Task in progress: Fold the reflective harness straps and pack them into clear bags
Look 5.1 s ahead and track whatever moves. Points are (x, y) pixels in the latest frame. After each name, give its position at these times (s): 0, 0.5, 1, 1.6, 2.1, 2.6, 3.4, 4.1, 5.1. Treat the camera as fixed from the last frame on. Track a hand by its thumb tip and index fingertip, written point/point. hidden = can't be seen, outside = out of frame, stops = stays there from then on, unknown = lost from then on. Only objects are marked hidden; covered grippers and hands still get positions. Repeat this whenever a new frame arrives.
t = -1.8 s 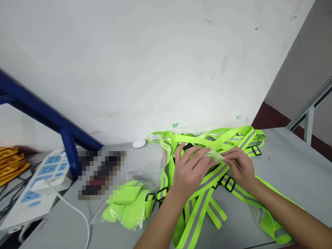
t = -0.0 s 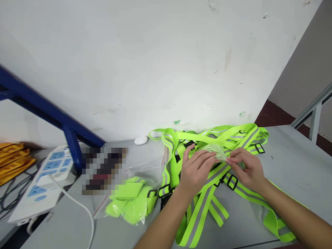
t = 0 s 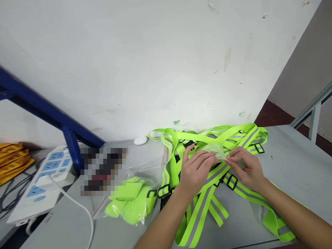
clear zip bag with rolled silver-striped harness: (215, 154) (218, 159) (223, 153) (229, 153) (222, 155) (223, 155) (229, 158) stops
left hand: (215, 159)/(216, 161) (213, 157)/(216, 160) (218, 142)/(223, 143) (227, 143)/(228, 146) (222, 155)/(221, 145) (226, 155)/(222, 153) (233, 156)/(227, 155) (230, 155)/(220, 140) (224, 150)/(222, 147)
right hand: (229, 159)/(230, 164) (230, 157)/(229, 157) (234, 141)/(233, 144) (237, 145)/(237, 147) (238, 146)/(238, 148) (234, 146)/(235, 147) (232, 148)/(232, 150) stops

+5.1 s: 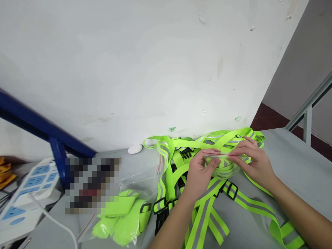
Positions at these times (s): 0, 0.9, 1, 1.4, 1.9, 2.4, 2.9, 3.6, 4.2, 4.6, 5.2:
left hand: (221, 157)/(219, 154) (210, 152)/(209, 153) (209, 153)/(209, 154) (216, 157)/(217, 158) (219, 159)/(217, 157) (220, 160)/(220, 160) (226, 165)/(226, 162) (221, 160)/(223, 163) (215, 158)/(218, 157) (214, 159)/(218, 162) (211, 158)/(213, 160)
right hand: (229, 157)/(230, 157) (233, 154)/(233, 155) (232, 154)/(233, 155) (232, 155)/(233, 156) (233, 155)/(233, 157) (230, 158)/(228, 158) (229, 160)/(226, 162) (229, 159)/(226, 160) (224, 158)/(223, 159) (225, 157)/(225, 161) (235, 157)/(237, 160)

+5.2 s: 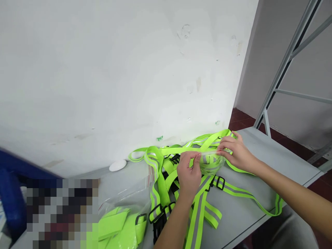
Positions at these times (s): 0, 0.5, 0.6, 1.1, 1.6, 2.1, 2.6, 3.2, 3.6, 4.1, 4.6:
clear zip bag with rolled silver-striped harness: (210, 162) (210, 161) (210, 161) (210, 158) (175, 167) (117, 226) (117, 230) (117, 224) (126, 213) (122, 206) (121, 219)
left hand: (198, 155)/(200, 157) (197, 154)/(199, 156) (197, 154)/(199, 156) (201, 154)/(198, 148) (135, 164)/(144, 163) outside (113, 246)/(110, 217) outside (147, 211)/(141, 191) (141, 196)/(136, 184) (133, 207)/(132, 193)
right hand: (217, 151)/(219, 153) (225, 150)/(226, 153) (225, 150)/(227, 153) (212, 167)/(208, 152) (183, 178)/(186, 156) (121, 215)/(133, 206) outside/(104, 239) (136, 228)/(128, 197) (171, 196)/(166, 183) (181, 187)/(175, 174) (182, 184)/(176, 175)

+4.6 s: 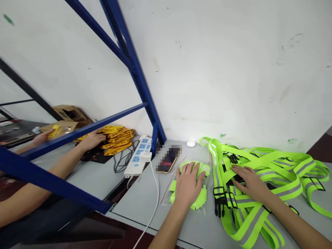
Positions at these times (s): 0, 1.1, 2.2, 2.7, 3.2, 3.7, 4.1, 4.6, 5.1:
clear zip bag with rolled silver-striped harness: (192, 176) (193, 176) (197, 160) (200, 149) (201, 147) (201, 147) (200, 159) (204, 149) (199, 150)
clear zip bag with folded green harness: (189, 196) (194, 194) (198, 175) (201, 161) (199, 163) (199, 163) (196, 166) hidden hidden
empty clear zip bag: hidden (204, 158) (223, 120) (230, 159) (228, 159) (232, 159) (233, 160) (237, 157) (243, 154)
left hand: (202, 172)/(200, 164) (201, 214)/(200, 188) (208, 187)/(203, 160) (201, 157)/(199, 146) (196, 150)/(203, 141) (196, 149)/(203, 138) (197, 170)/(199, 150) (201, 159)/(205, 142) (229, 166)/(239, 158)
right hand: (234, 180)/(230, 170) (209, 167)/(205, 159) (234, 133)/(229, 130) (251, 169)/(239, 163) (247, 172)/(237, 165) (249, 169)/(240, 163) (250, 169)/(241, 162) (256, 166)/(246, 159) (263, 165)/(253, 154)

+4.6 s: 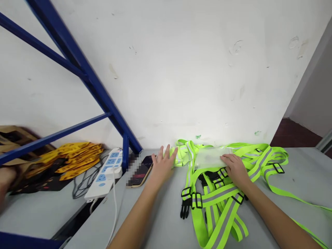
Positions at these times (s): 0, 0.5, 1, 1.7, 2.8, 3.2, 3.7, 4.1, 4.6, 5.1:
clear zip bag with rolled silver-striped harness: (179, 155) (172, 157) stops
empty clear zip bag: (213, 157) (216, 152) (169, 180) (153, 200) (153, 194) stops
neon green reflective harness with black buckles: (231, 187) (231, 187) (231, 187) (231, 187) (231, 187) (231, 187) (231, 187) (240, 181) (226, 182) (231, 166)
left hand: (176, 166)/(180, 148) (203, 168)/(212, 159) (148, 200)/(166, 187) (170, 205)/(172, 188) (224, 198)/(229, 181) (228, 197)/(229, 182) (225, 202)/(217, 195) (223, 200)/(221, 197) (215, 176)/(215, 179) (206, 173)/(206, 160)
right hand: (229, 164)/(220, 158) (234, 162)/(222, 152) (195, 187)/(183, 186) (199, 210)/(195, 191) (258, 163)/(257, 161) (259, 164)/(258, 164) (262, 167)/(260, 165) (258, 169)/(256, 166) (228, 180)/(215, 172) (267, 151)/(264, 146)

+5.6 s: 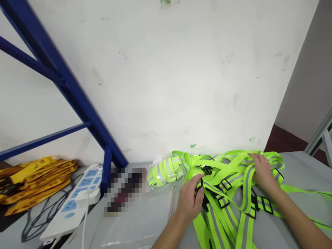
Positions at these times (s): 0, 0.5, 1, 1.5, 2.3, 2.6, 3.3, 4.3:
neon green reflective harness with black buckles: (231, 185) (225, 183) (226, 187) (231, 176) (227, 176) (226, 186) (217, 188) (214, 188)
left hand: (201, 187)/(204, 176) (207, 177)/(200, 170) (219, 192)/(212, 175) (205, 183)/(202, 181) (190, 174)/(194, 164) (220, 194)/(219, 174) (204, 176)/(199, 169) (191, 165)/(184, 154)
right hand: (257, 169)/(249, 154) (236, 178)/(230, 170) (226, 187)/(224, 186) (267, 152)/(269, 154) (270, 151)/(272, 152) (238, 173)/(236, 173) (223, 194)/(221, 168) (251, 198)/(268, 196)

